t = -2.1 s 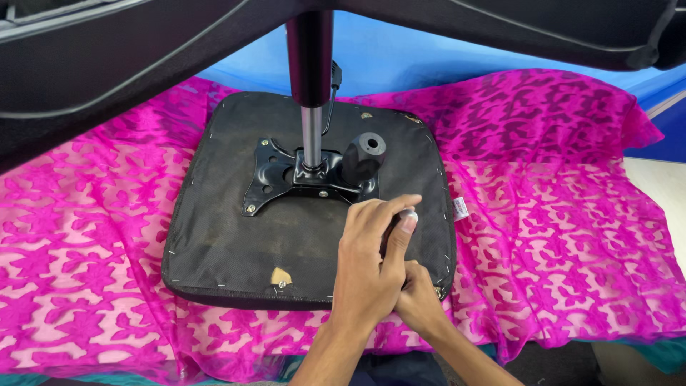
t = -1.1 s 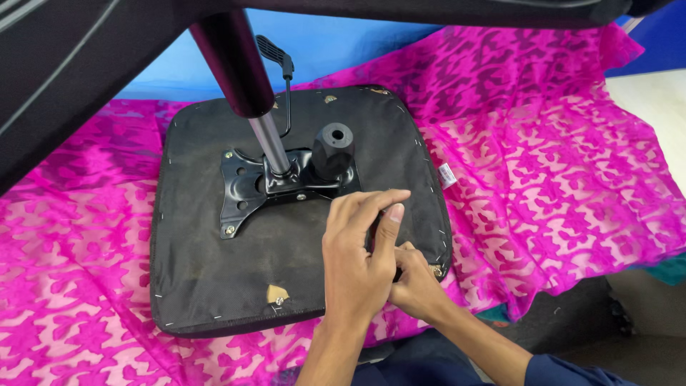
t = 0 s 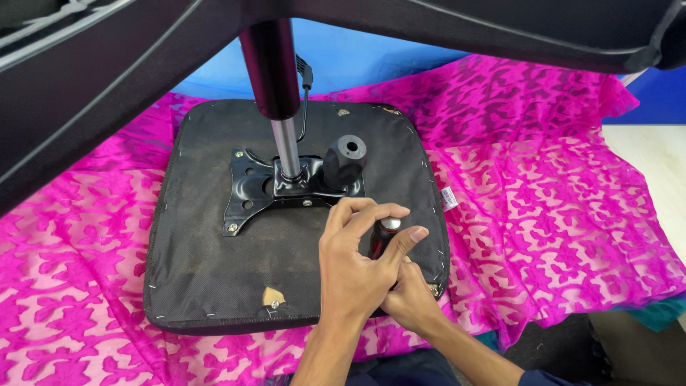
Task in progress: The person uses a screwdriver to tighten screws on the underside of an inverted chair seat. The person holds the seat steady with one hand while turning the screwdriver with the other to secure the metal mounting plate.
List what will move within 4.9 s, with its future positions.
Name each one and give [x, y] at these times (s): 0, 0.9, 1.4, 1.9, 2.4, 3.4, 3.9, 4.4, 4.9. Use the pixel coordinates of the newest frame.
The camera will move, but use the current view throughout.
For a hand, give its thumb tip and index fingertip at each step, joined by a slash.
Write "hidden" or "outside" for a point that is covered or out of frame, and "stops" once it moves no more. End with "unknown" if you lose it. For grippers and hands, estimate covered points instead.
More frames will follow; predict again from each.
red and black screwdriver with silver cap: [382, 239] [378, 237] [379, 250] [373, 252] [374, 251] [377, 255] [372, 252] [382, 238] [370, 255]
left hand: [424, 230]/[401, 211] [400, 227]/[393, 208] [414, 241]/[401, 214] [420, 250]/[401, 225] [403, 240]/[399, 227] [408, 247]/[408, 229] [390, 237]/[396, 221] [396, 235]/[396, 213] [414, 244]/[396, 227]

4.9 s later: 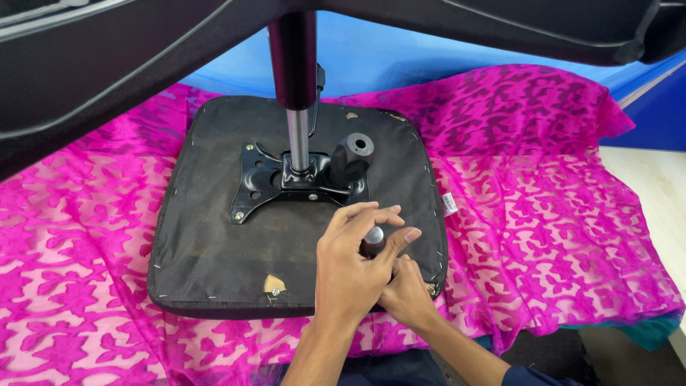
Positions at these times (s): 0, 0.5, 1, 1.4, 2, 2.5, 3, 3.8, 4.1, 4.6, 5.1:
red and black screwdriver with silver cap: [372, 244] [367, 236] [376, 222] [380, 235] [379, 238] [378, 234] [384, 233] [386, 234] [383, 239] [371, 234] [378, 236]
left hand: [417, 230]/[400, 215] [401, 222]/[376, 213] [391, 220]/[387, 194] [417, 233]/[398, 209] [405, 220]/[410, 210] [411, 221]/[405, 208] [418, 228]/[408, 208] [412, 220]/[416, 202] [416, 225]/[410, 215] [387, 209]/[399, 201] [420, 234]/[408, 217]
right hand: [365, 279]/[369, 281] [372, 285]/[367, 275] [368, 281]/[365, 273] [372, 274]/[371, 269] [369, 276]/[372, 279] [367, 277]/[371, 280] [375, 280]/[371, 272] [371, 272]/[371, 276] [372, 267]/[366, 267] [372, 278]/[365, 272] [372, 279]/[368, 277]

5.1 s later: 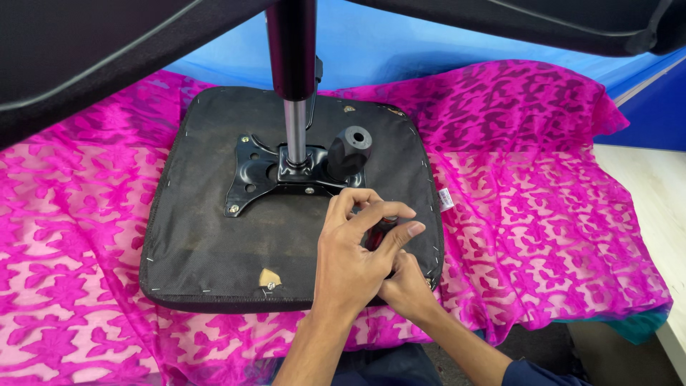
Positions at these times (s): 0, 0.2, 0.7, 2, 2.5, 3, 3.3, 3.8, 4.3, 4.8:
left hand: [421, 232]/[409, 214] [399, 212]/[407, 197] [420, 227]/[414, 206] [393, 206]/[405, 194] [422, 229]/[409, 204] [410, 221]/[406, 206] [400, 212]/[397, 196] [408, 218]/[398, 202] [407, 216]/[399, 203] [417, 227]/[400, 210]

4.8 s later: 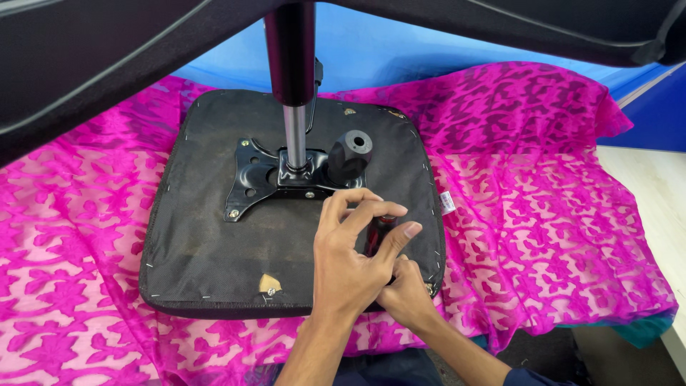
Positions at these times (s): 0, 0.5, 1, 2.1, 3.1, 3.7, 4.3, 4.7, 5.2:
left hand: [417, 230]/[400, 213] [404, 223]/[406, 209] [398, 216]/[399, 200] [419, 228]/[406, 213] [412, 222]/[413, 200] [394, 214]/[400, 206] [396, 218]/[401, 203] [400, 222]/[396, 201] [411, 225]/[400, 206]
right hand: [369, 281]/[370, 282] [364, 276]/[367, 278] [363, 286]/[359, 272] [369, 279]/[370, 284] [364, 280]/[367, 278] [368, 285]/[365, 272] [367, 289]/[362, 281] [363, 289]/[366, 279] [368, 269]/[370, 275]

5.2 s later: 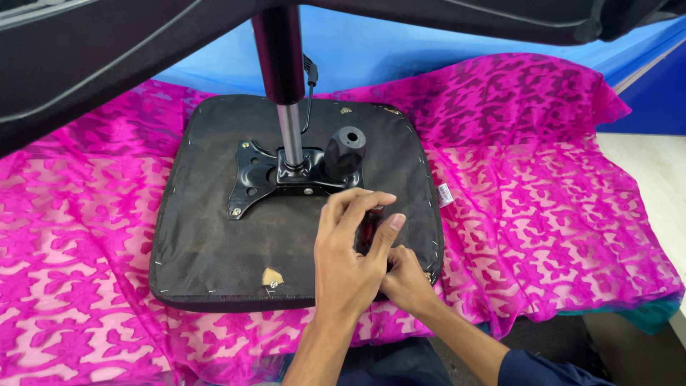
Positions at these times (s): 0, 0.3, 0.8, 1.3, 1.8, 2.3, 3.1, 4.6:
red and black screwdriver with silver cap: [369, 229] [373, 218] [375, 234] [375, 239] [373, 243] [375, 210] [467, 221] [474, 243]
left hand: [400, 220]/[390, 202] [383, 211]/[380, 187] [407, 224]/[398, 204] [405, 230]/[392, 207] [399, 229]/[393, 214] [391, 204]/[386, 179] [467, 221]/[457, 195] [416, 285]/[422, 265]
right hand: [366, 267]/[368, 273] [368, 275]/[361, 254] [366, 278]/[368, 271] [370, 282]/[370, 275] [381, 268]/[374, 253] [414, 240]/[408, 210] [454, 250]/[448, 226] [456, 262]/[456, 244]

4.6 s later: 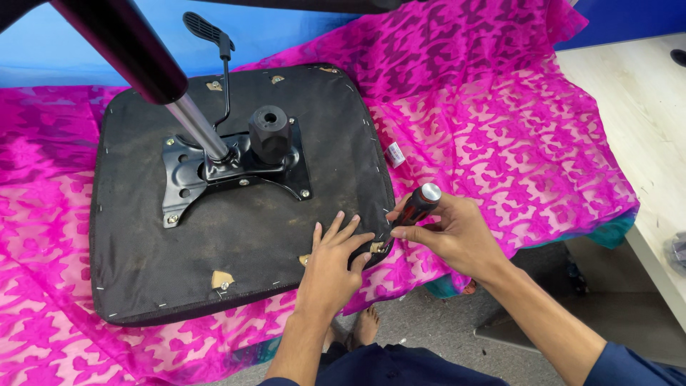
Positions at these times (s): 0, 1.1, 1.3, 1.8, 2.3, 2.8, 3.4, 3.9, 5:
red and black screwdriver with silver cap: [414, 211] [405, 195] [406, 197] [418, 201] [431, 209] [434, 209] [438, 215] hidden [468, 224]
left hand: [368, 258]/[373, 237] [431, 151]/[437, 193] [437, 151]/[438, 201] [454, 160]/[444, 200] [473, 176]/[450, 214] [476, 178]/[452, 212] [484, 204]/[452, 228] [486, 235]/[451, 243] [507, 204]/[479, 240]
right hand: [397, 234]/[395, 215] [400, 234]/[399, 218] [400, 237]/[398, 226] [408, 245]/[407, 244] [413, 245]/[410, 242] [417, 244]/[411, 232] [412, 243]/[410, 233] [401, 239]/[410, 232] [412, 244]/[399, 226]

